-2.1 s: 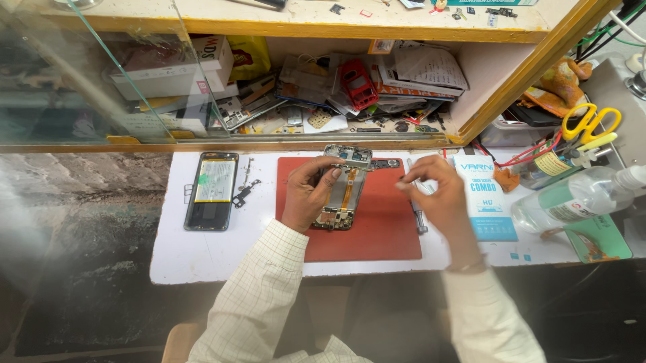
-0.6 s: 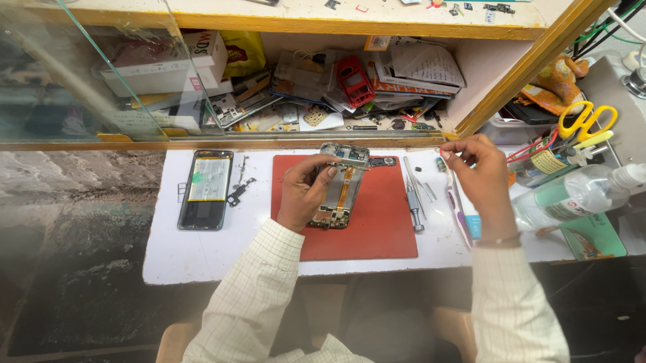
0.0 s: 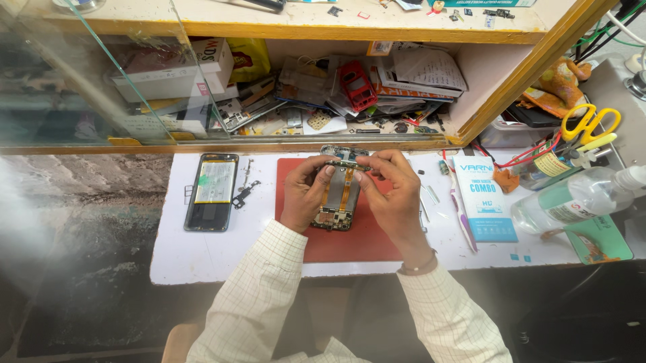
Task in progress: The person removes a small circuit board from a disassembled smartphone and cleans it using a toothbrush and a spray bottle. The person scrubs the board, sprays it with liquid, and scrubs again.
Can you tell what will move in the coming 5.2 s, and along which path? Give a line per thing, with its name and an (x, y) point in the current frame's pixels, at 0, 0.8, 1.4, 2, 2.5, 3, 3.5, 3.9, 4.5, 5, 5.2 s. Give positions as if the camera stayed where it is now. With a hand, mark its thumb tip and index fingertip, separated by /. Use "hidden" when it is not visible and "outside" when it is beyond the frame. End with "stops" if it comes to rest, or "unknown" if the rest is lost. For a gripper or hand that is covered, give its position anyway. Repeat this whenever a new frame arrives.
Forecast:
open smartphone chassis with orange flex cables: (339, 189) (340, 188) (341, 188) (343, 187) (334, 206) (324, 217) stops
small green circuit board: (348, 165) (347, 179) (351, 190) (352, 192) (349, 201) (356, 214) (357, 213) (358, 207) (353, 192) stops
left hand: (331, 168)/(336, 160) (335, 176)/(336, 154) (340, 176)/(323, 138) (341, 177)/(331, 145) (334, 194)/(359, 168) (334, 207)/(340, 194) (346, 196)/(342, 193) (346, 194)/(341, 193) (342, 188)/(338, 189) stops
right hand: (357, 175)/(359, 159) (363, 185)/(365, 179) (362, 203)/(366, 199) (361, 205)/(368, 202) (354, 225)/(360, 221) (364, 224)/(366, 217) (364, 223)/(363, 212) (358, 213)/(360, 203) (354, 192)/(350, 192) stops

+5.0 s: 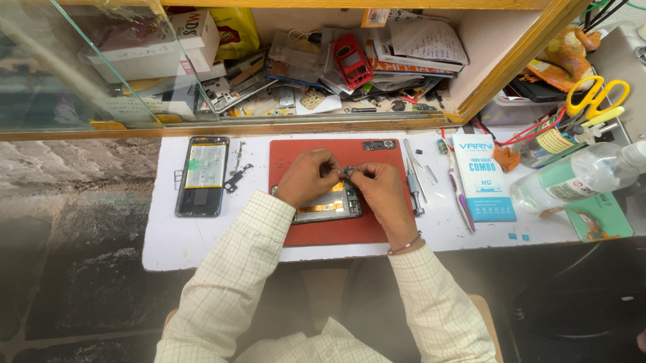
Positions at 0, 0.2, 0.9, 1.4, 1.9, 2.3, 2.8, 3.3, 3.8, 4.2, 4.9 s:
open smartphone chassis with orange flex cables: (319, 203) (319, 203) (319, 203) (319, 203) (319, 203) (319, 203) (319, 203) (320, 198) (328, 165) (326, 159) (326, 159)
small green circuit board: (348, 174) (349, 174) (350, 173) (351, 173) (352, 172) (353, 172) (374, 170) (405, 171) (421, 164) (402, 177) (357, 184)
left hand: (337, 173)/(333, 171) (338, 174)/(333, 171) (338, 174)/(332, 171) (338, 174)/(332, 170) (338, 173)/(332, 170) (337, 171)/(332, 170) (340, 171)/(341, 162) (320, 226)/(324, 178) (332, 186)/(336, 150) (328, 180)/(333, 148) (344, 179)/(349, 171)
right hand: (348, 171)/(344, 174) (349, 172)/(344, 173) (348, 172)/(344, 172) (348, 171)/(345, 172) (348, 170)/(346, 172) (351, 170)/(346, 173) (374, 163)/(370, 163) (404, 164)/(403, 161) (419, 160)/(419, 158) (403, 171)/(401, 166) (370, 189)/(372, 172)

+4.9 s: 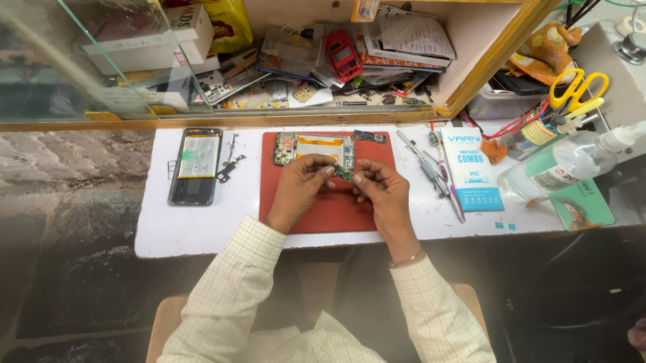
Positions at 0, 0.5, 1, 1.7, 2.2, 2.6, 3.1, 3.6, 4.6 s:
small green circuit board: (344, 174) (342, 181) (341, 188) (338, 181) (337, 178) (337, 178) (342, 182) (342, 188) (341, 188)
left hand: (332, 170)/(337, 163) (322, 181)/(324, 174) (319, 188)/(324, 179) (316, 182)/(322, 169) (315, 175)/(322, 172) (315, 174)/(321, 176) (331, 186)/(328, 182) stops
right hand: (357, 179)/(358, 163) (362, 181)/(361, 173) (362, 188)/(359, 180) (361, 181)/(357, 173) (358, 181)/(355, 174) (358, 181)/(354, 181) (346, 189)/(357, 173) (350, 190)/(357, 187) (349, 189)/(356, 189)

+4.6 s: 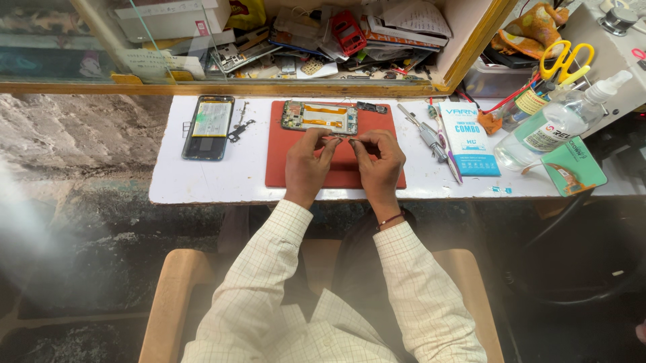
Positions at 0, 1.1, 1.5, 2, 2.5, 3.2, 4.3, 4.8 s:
left hand: (338, 141)/(328, 134) (329, 136)/(328, 129) (329, 138)/(329, 125) (327, 137)/(328, 124) (333, 137)/(326, 126) (322, 134)/(324, 131) (325, 139)/(326, 128) (332, 143)/(333, 142)
right hand: (353, 140)/(359, 138) (362, 138)/(365, 132) (365, 137)/(364, 129) (364, 143)/(362, 128) (359, 144)/(359, 132) (357, 146)/(357, 133) (361, 142)/(361, 131) (367, 136)/(365, 136)

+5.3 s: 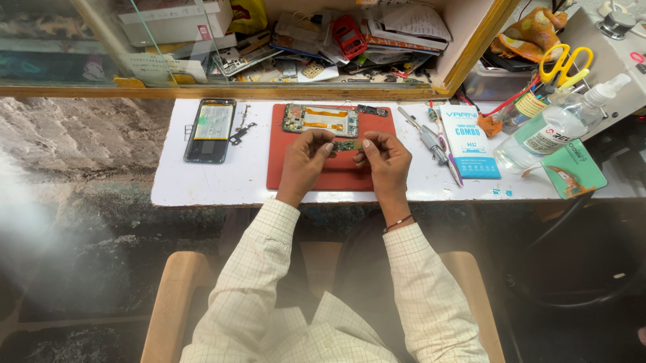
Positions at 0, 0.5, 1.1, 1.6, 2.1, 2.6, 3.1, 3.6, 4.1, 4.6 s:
left hand: (330, 145)/(332, 138) (332, 150)/(336, 140) (332, 147)/(335, 138) (337, 152)/(339, 145) (339, 155)/(338, 152) (340, 153)/(338, 147) (340, 154)/(337, 153) (332, 146)/(330, 146) (328, 141)/(329, 144) (360, 112)/(354, 117)

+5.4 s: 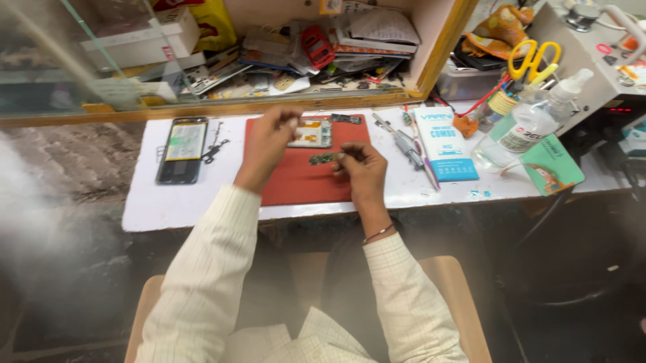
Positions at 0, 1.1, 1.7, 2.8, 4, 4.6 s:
small green circuit board: (323, 158) (315, 162) (311, 157) (316, 163) (295, 155) (296, 154)
left hand: (297, 119)/(302, 110) (299, 167)/(301, 154) (301, 164)/(299, 144) (320, 170)/(311, 152) (273, 155)/(305, 140) (275, 157)/(306, 141)
right hand: (342, 154)/(342, 147) (334, 158)/(330, 154) (327, 166)/(327, 162) (328, 167)/(324, 159) (453, 118)/(503, 111) (547, 103)/(588, 66)

